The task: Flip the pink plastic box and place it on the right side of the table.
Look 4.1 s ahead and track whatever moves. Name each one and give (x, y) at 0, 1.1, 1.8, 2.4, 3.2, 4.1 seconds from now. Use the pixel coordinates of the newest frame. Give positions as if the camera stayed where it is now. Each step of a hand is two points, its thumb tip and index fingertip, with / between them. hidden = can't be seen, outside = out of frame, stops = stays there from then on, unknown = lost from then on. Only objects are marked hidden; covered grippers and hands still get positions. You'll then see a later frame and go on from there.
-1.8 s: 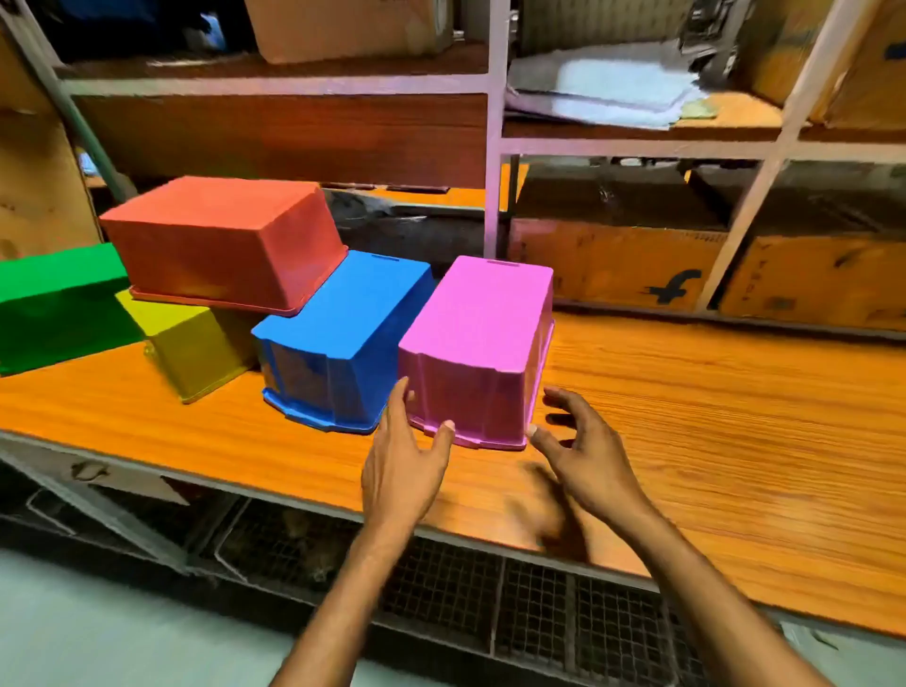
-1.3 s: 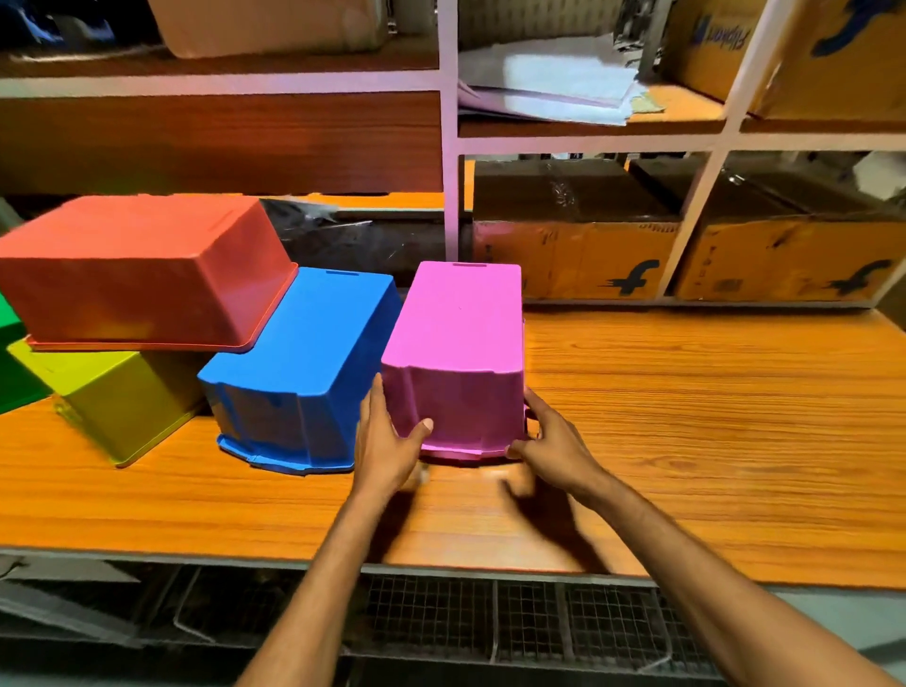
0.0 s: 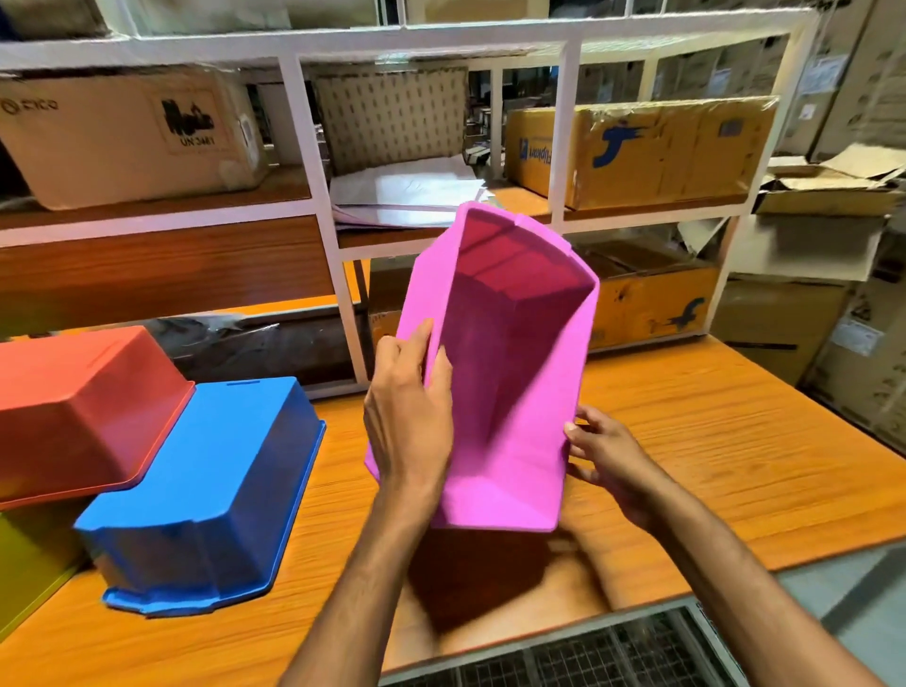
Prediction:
pink plastic box: (493, 368) (729, 407) (805, 399) (794, 372) (784, 372) (784, 372)
left hand: (441, 352)/(428, 318) (646, 421)/(644, 395) (749, 395)/(728, 374) (749, 368)/(744, 357) (753, 346)/(745, 357) (872, 635)/(807, 580)
right hand: (566, 429)/(551, 412) (781, 356)/(762, 355) (863, 373)/(840, 366) (847, 352)/(826, 348) (878, 332)/(864, 317) outside/(890, 525)

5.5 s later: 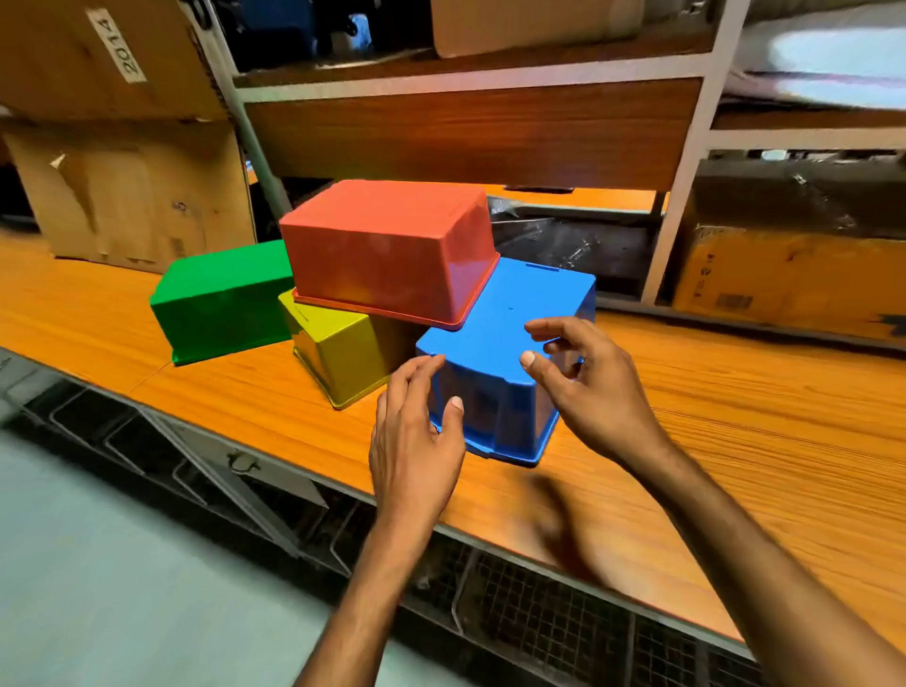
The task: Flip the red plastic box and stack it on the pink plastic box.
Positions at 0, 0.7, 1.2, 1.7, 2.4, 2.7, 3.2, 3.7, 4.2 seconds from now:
red plastic box: (392, 251) (399, 260) (434, 198) (525, 166) (567, 143) (514, 123) (538, 258) (602, 216) (809, 234)
left hand: (453, 397)/(438, 349) (417, 256)/(380, 232) (384, 199)/(344, 187) (444, 207)/(407, 149) (432, 172)/(459, 172) (311, 128)/(424, 174) (394, 235)/(424, 248) (437, 263)/(438, 188) (556, 286)/(587, 184)
right hand: (524, 345)/(522, 322) (447, 190)/(476, 181) (480, 191)/(479, 169) (555, 203)/(586, 149) (691, 131)/(664, 155) (648, 192)/(663, 121) (683, 194)/(642, 174) (716, 282)/(727, 193) (890, 405)/outside

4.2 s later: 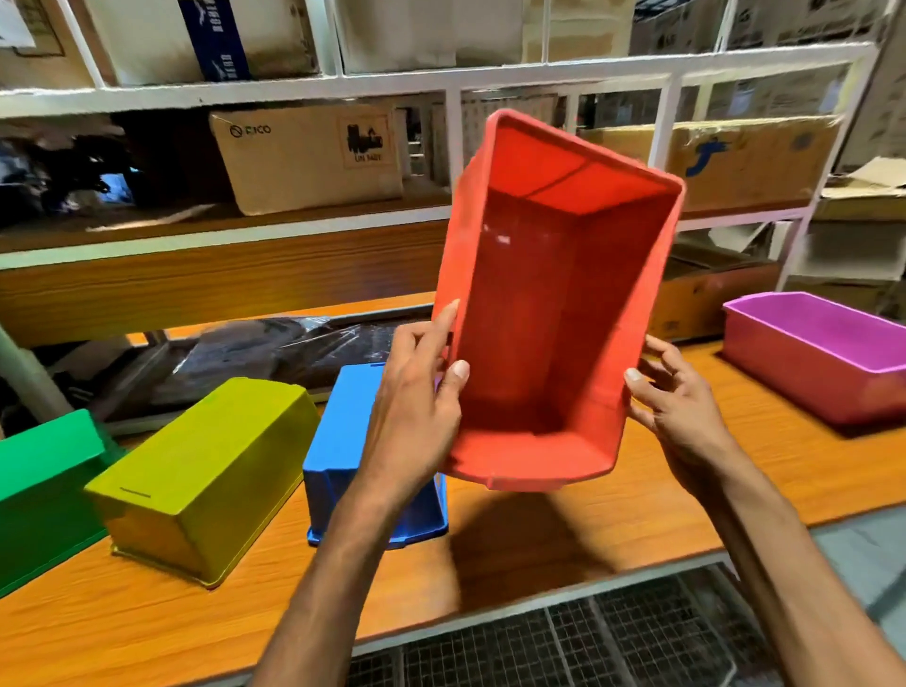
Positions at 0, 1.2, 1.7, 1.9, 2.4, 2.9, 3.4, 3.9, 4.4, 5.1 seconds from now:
red plastic box: (552, 300) outside outside outside (885, 296) (799, 276) (791, 320) (787, 334) (778, 311) (778, 311)
left hand: (456, 365)/(455, 300) outside outside unknown
right hand: (627, 375)/(626, 337) outside unknown

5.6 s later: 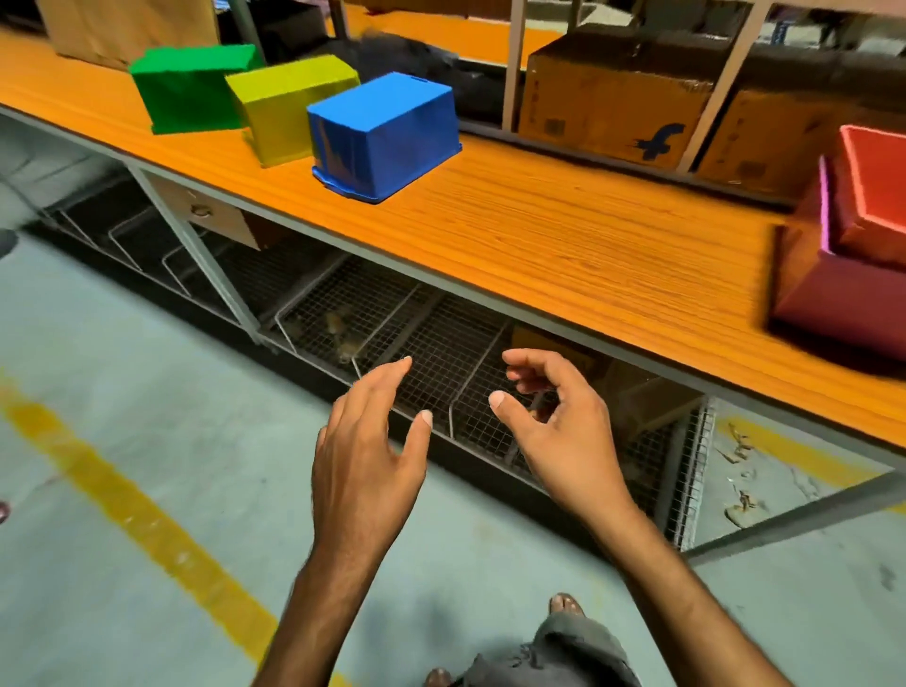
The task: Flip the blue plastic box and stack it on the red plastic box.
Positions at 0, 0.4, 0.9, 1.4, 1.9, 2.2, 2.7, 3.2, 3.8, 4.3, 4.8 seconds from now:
blue plastic box: (384, 136) (384, 136) (384, 136) (384, 136) (380, 139) (372, 112) (384, 92) (399, 89) (374, 95) (383, 143) (381, 168)
left hand: (416, 412)/(400, 356) (293, 288)/(276, 248) (243, 162)/(222, 118) (264, 116)/(261, 90) (313, 150)/(313, 124) (306, 97)/(307, 73) (277, 15)/(286, 1) (296, 37)/(300, 6) (301, 83)/(316, 69) (296, 56)/(314, 65) (296, 84)/(315, 80)
right hand: (488, 391)/(496, 353) (347, 286)/(354, 254) (285, 148)/(294, 126) (302, 114)/(320, 104) (333, 154)/(371, 138) (329, 115)/(363, 66) (382, 21)/outside (367, 66)/(379, 59) (303, 38)/outside (353, 69)/(378, 67) (345, 137)/(365, 114)

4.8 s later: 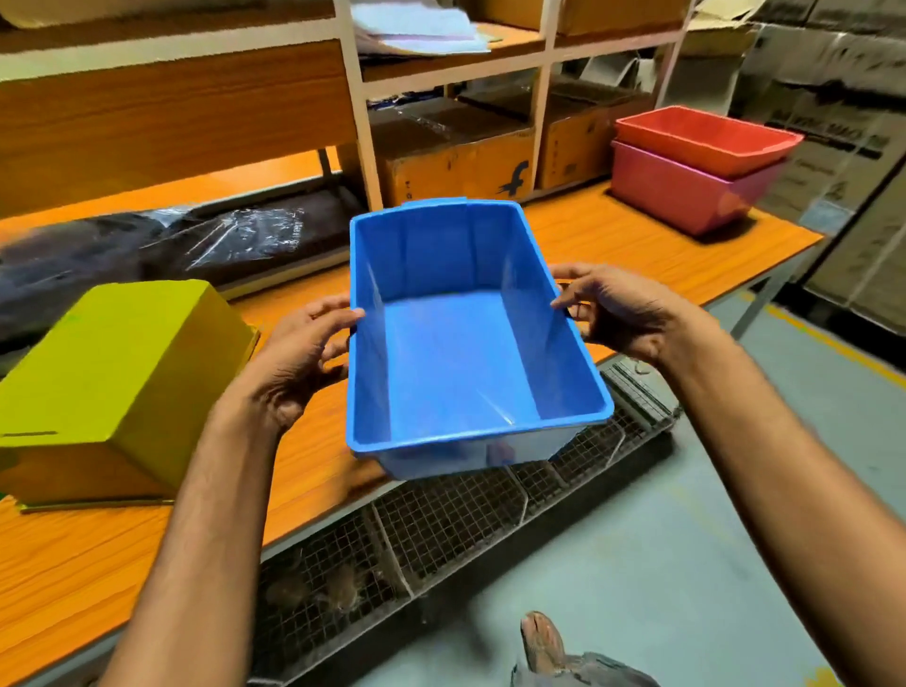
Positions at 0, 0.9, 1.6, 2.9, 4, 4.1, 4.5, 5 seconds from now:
blue plastic box: (464, 337) outside outside outside (751, 72) (745, 82) (734, 101) (737, 113)
left hand: (372, 317)/(374, 298) (888, 458)/(886, 419) outside outside (729, 57)/(714, 57) (722, 65)/(708, 66) (708, 94)/(688, 97) (705, 109)/(691, 111)
right hand: (563, 316)/(535, 280) outside outside outside (796, 42)/(770, 37) (786, 50)/(757, 46) (767, 81)/(744, 76) (758, 101)/(738, 100)

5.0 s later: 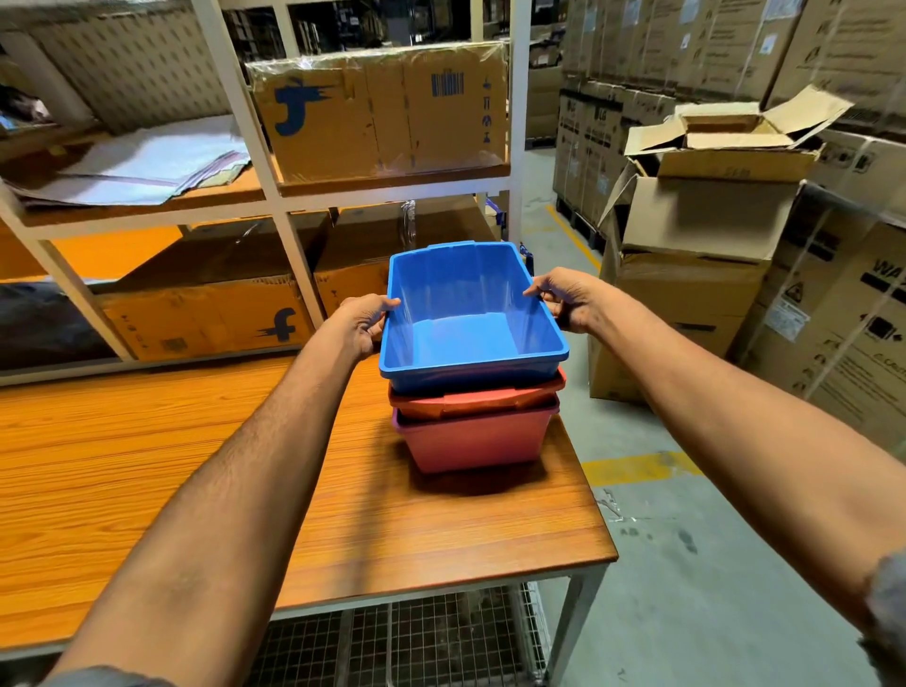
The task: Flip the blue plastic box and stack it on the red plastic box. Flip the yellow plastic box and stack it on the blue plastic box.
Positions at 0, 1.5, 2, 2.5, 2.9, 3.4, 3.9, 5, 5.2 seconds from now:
blue plastic box: (469, 317) (402, 389) hidden hidden hidden hidden hidden hidden hidden
left hand: (403, 306)/(398, 302) outside/(156, 681) outside outside outside outside outside outside outside
right hand: (527, 302)/(522, 290) outside/(264, 658) outside outside outside outside outside outside outside

